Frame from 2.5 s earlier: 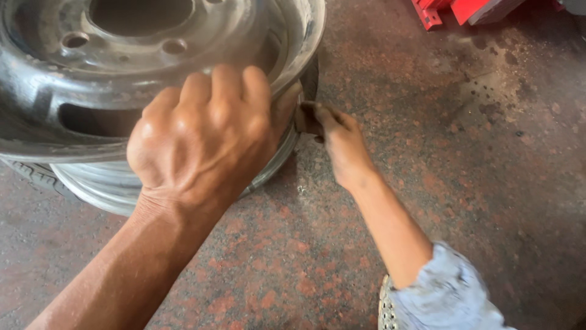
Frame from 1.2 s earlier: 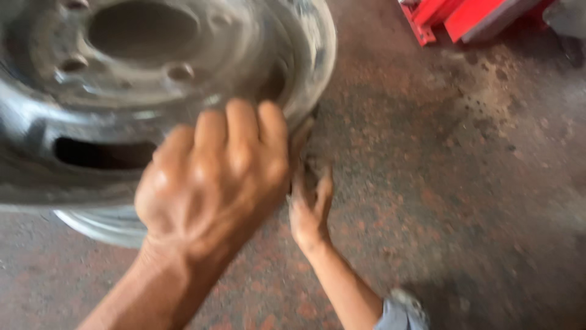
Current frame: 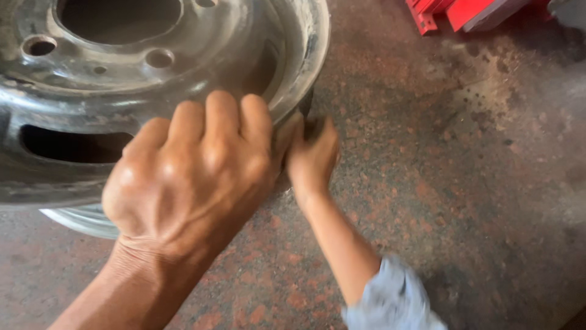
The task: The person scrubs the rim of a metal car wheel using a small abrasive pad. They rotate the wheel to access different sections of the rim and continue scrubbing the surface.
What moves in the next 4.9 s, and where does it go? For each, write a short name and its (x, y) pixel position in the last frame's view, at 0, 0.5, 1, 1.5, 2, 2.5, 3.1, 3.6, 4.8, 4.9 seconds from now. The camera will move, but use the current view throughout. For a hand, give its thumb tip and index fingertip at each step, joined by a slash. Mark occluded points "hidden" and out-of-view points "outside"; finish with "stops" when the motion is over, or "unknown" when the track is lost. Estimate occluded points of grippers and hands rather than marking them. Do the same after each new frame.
metal car wheel: (128, 73) (124, 84) (112, 88) (114, 83) (118, 84) (105, 90) (102, 82) (91, 67) (107, 79) (113, 86)
small dark abrasive pad: (311, 128) (311, 135) (307, 143) (300, 169) (310, 157) (300, 186) (301, 157) (299, 151) (304, 144) (298, 186)
left hand: (263, 101)/(215, 157) (244, 106)/(221, 154) (235, 102)/(222, 152) (247, 114)/(218, 160) (231, 116)/(219, 156) (232, 109)/(220, 150) (229, 109)/(215, 156) (231, 112)/(210, 163) (243, 114)/(212, 163) (247, 113)/(212, 165)
right hand: (294, 119)/(302, 124) (290, 117)/(299, 123) (294, 131)/(293, 134) (274, 144)/(288, 160) (270, 148)/(285, 166) (267, 164)/(282, 173) (282, 129)/(286, 136) (282, 136)/(285, 141) (288, 139)/(289, 146) (277, 157)/(284, 158)

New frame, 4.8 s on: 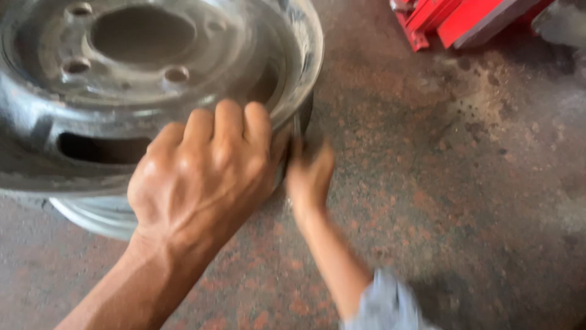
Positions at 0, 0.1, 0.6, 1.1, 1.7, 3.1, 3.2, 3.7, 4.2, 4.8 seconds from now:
metal car wheel: (145, 88) (149, 94) (157, 102) (159, 97) (149, 89) (162, 107) (158, 95) (170, 92) stops
small dark abrasive pad: (308, 148) (302, 187) (314, 146) (315, 142) hidden (303, 181) (305, 152) (313, 127) (303, 182) (306, 127)
left hand: (256, 118)/(228, 161) (259, 117)/(228, 163) (247, 120)/(227, 175) (254, 114)/(228, 166) (289, 99)/(278, 105) (260, 152)/(251, 149) (260, 153)/(250, 151) (250, 145)/(239, 148) (255, 136)/(241, 142) (257, 138)/(244, 146)
right hand: (293, 143)/(293, 151) (283, 160)/(289, 161) (297, 138)/(303, 138) (302, 145)/(305, 143) (299, 133)/(302, 122) (289, 162)/(303, 154) (293, 147)/(304, 139) (298, 127)/(317, 120) (292, 158)/(304, 152) (295, 128)/(310, 118)

